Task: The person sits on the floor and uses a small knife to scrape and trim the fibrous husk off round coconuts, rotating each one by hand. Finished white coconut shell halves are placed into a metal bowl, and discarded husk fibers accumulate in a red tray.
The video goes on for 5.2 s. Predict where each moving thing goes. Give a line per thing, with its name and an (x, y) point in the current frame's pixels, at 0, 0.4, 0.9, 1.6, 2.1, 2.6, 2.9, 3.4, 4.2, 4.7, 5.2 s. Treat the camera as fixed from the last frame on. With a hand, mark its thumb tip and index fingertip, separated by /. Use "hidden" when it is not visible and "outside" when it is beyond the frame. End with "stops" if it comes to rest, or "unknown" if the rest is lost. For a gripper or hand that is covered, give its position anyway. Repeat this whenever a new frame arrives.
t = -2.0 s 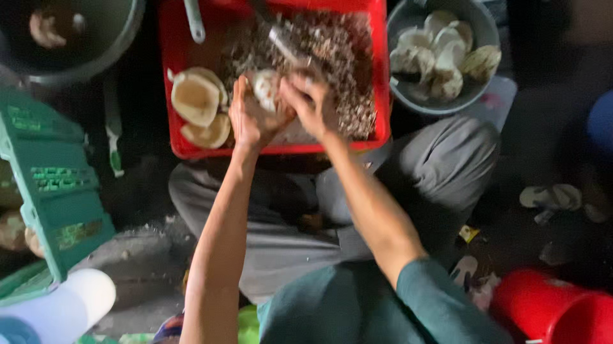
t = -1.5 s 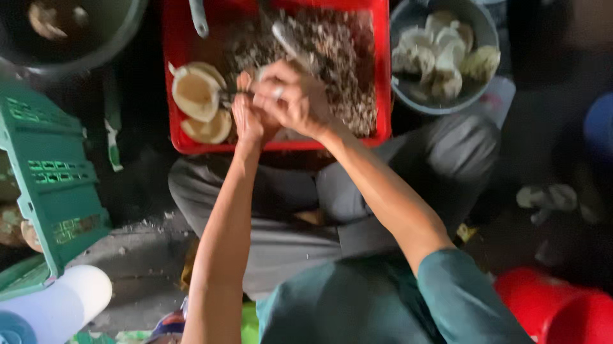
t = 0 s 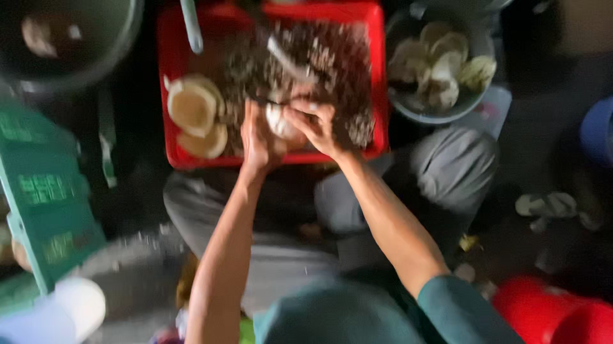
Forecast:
partly peeled round coconut: (282, 122) (275, 113) (277, 112) (266, 111) (266, 111) (271, 110) (269, 110) (274, 107) (265, 110) (261, 108) (262, 104)
small paring knife: (275, 103) (290, 91) (306, 77) (278, 90) (253, 101) (254, 96) (254, 103) (289, 80) (256, 85) (266, 87) (291, 90)
left hand: (305, 126)/(262, 88) (296, 132)/(266, 86) (290, 116)/(269, 79) (291, 125)/(250, 87) (294, 114)/(252, 88) (300, 122)/(252, 78) (293, 112)/(254, 85) (294, 119)/(245, 84) (287, 122)/(250, 81) (277, 101)/(247, 85) (280, 118)/(256, 85)
right hand: (290, 107)/(293, 100) (281, 91)/(280, 88) (313, 76)/(308, 73) (267, 96)/(269, 93) (272, 99)/(272, 93) (275, 94)/(278, 89) (273, 99)/(274, 92) (297, 93)/(294, 88) (274, 88)/(269, 94) (280, 96)/(277, 90) (299, 88)/(295, 79)

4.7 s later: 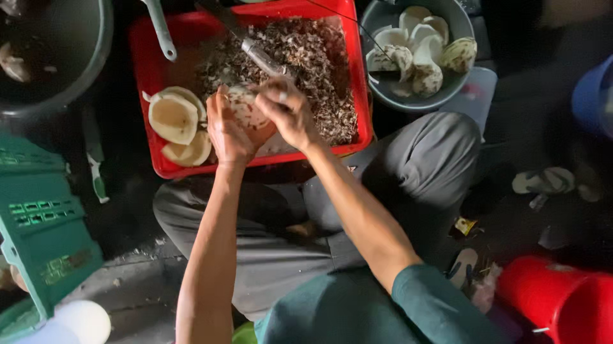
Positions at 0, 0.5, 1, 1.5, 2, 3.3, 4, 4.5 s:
small paring knife: (249, 89) (275, 89) (241, 82) (257, 71) (231, 71) (226, 81) (280, 71) (246, 71)
left hand: (260, 102)/(230, 88) (265, 119)/(239, 87) (272, 117)/(227, 88) (270, 121)/(229, 86) (273, 126)/(231, 84) (277, 115)/(238, 88) (276, 123)/(219, 80) (265, 114)/(225, 81)
right hand: (264, 97)/(260, 91) (283, 87)/(279, 78) (252, 90)/(248, 88) (267, 87)/(259, 87) (246, 85)/(244, 82) (237, 91)/(238, 88) (282, 83)/(280, 80) (254, 85)/(257, 86)

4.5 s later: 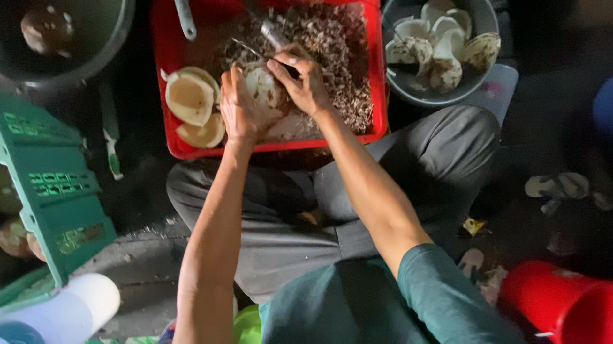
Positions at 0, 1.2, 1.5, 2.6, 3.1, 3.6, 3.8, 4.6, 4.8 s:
small paring knife: (262, 56) (272, 75) (258, 81) (265, 54) (281, 63) hidden hidden hidden (260, 80)
left hand: (278, 102)/(241, 66) (286, 103)/(242, 62) (285, 90)/(249, 64) (284, 111)/(250, 64) (288, 117)/(253, 66) (291, 109)/(250, 67) (293, 107)/(246, 63) (288, 110)/(254, 69) (287, 106)/(253, 76)
right hand: (270, 72)/(272, 73) (281, 86)/(287, 77) (274, 85)/(273, 78) (271, 71)/(268, 69) (285, 78)/(285, 78) (287, 77)/(286, 75) (286, 86)/(285, 79) (262, 77)/(266, 77) (267, 77)/(267, 72)

